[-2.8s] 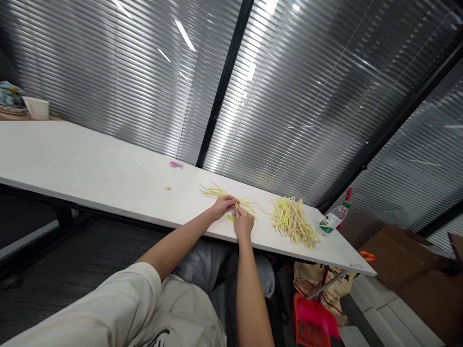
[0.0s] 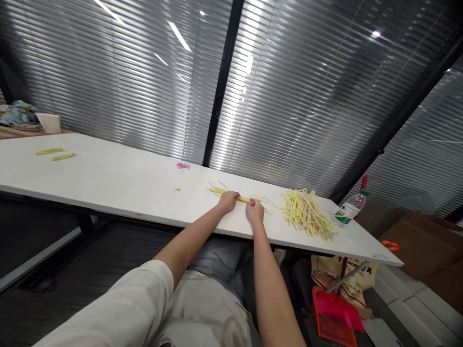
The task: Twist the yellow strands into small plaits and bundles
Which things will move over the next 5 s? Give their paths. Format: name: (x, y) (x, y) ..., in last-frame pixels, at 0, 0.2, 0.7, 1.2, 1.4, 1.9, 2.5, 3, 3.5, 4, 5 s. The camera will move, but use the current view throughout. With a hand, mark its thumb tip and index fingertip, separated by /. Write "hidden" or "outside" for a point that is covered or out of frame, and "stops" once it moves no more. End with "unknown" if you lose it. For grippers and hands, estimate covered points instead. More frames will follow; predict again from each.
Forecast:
single pale yellow strand: (260, 200) (259, 199) (264, 199) (271, 202) (270, 202) (255, 190) (246, 184) stops
left hand: (238, 198)/(240, 198) (238, 195)/(241, 196) (247, 203)/(250, 201) (246, 201)/(246, 204) (244, 199)/(241, 202) (241, 194)/(243, 191) (247, 200)/(246, 197) (245, 201)/(243, 195) (244, 201)/(242, 194) (244, 201)/(243, 195) (245, 201)/(245, 197)
right hand: (250, 203)/(249, 200) (249, 203)/(249, 199) (257, 198)/(258, 195) (279, 206)/(285, 202) (281, 210)/(291, 207) (270, 199)/(269, 195) (250, 200)/(246, 197) (244, 200)/(245, 196) (243, 201)/(245, 195) stops

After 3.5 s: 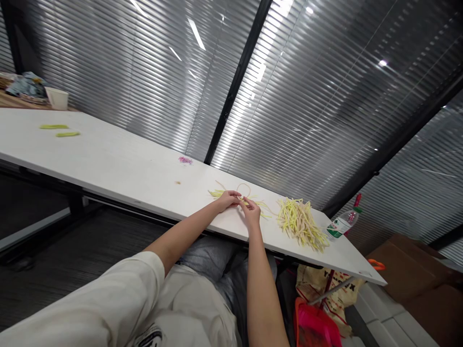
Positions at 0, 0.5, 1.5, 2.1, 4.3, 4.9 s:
single pale yellow strand: (245, 185) (245, 185) (245, 187) (245, 184) (253, 196) (251, 193)
left hand: (242, 202)/(241, 196) (242, 202)/(241, 197) (243, 202)/(243, 199) (242, 201)/(237, 193) (245, 208)/(243, 210) (244, 205)/(245, 205)

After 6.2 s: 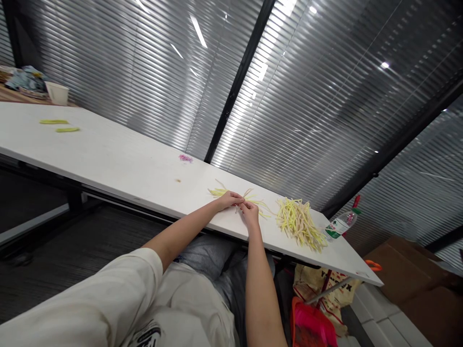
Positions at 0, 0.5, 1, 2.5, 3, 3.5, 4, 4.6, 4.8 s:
single pale yellow strand: (246, 194) (244, 194) (239, 207) stops
left hand: (246, 201)/(246, 202) (244, 200)/(244, 202) (242, 207)/(241, 207) stops

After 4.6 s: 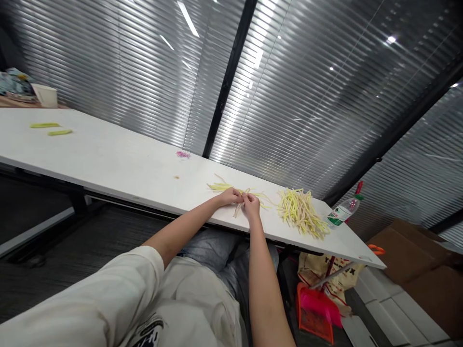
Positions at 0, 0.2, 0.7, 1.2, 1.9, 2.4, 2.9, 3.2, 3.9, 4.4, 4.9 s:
single pale yellow strand: (239, 202) (239, 202) (239, 202) (240, 202) (240, 202) (241, 201) (242, 190) (241, 188) (240, 189) (237, 186) (236, 185)
left hand: (244, 201)/(241, 203) (244, 201)/(240, 203) (244, 201)/(239, 203) (243, 201)/(241, 203) (244, 201)/(240, 203) (245, 201)/(238, 203) (245, 195)/(241, 198) (243, 192)/(241, 194) (242, 191)/(241, 194) (239, 187)/(238, 188) (239, 187)/(238, 188)

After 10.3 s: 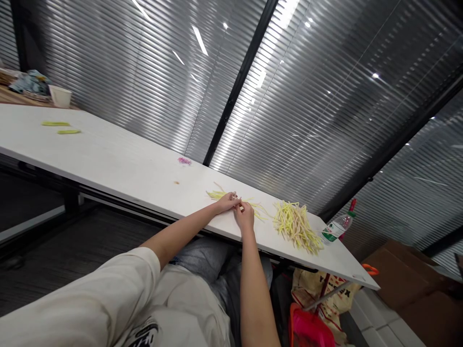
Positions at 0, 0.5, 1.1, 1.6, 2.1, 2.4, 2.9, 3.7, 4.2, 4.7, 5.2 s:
single pale yellow strand: (237, 200) (237, 201) (238, 202) (236, 203) (235, 203) (237, 202) (237, 203) (245, 203) stops
left hand: (243, 200)/(238, 199) (242, 204)/(237, 200) (235, 207)/(236, 203) (238, 195)/(237, 201) (237, 191)/(239, 195) (237, 191)/(237, 194) (236, 191)/(235, 193) (240, 204)/(237, 203) (241, 202)/(236, 202) stops
right hand: (239, 204)/(236, 204) (238, 204)/(236, 204) (236, 204)/(235, 208) (236, 204)/(236, 209) (237, 205)/(239, 208) (239, 206)/(240, 208) (240, 204)/(242, 207) (252, 203)/(250, 207) (252, 205)/(249, 205) (251, 205)/(249, 205) (246, 205)/(246, 198)

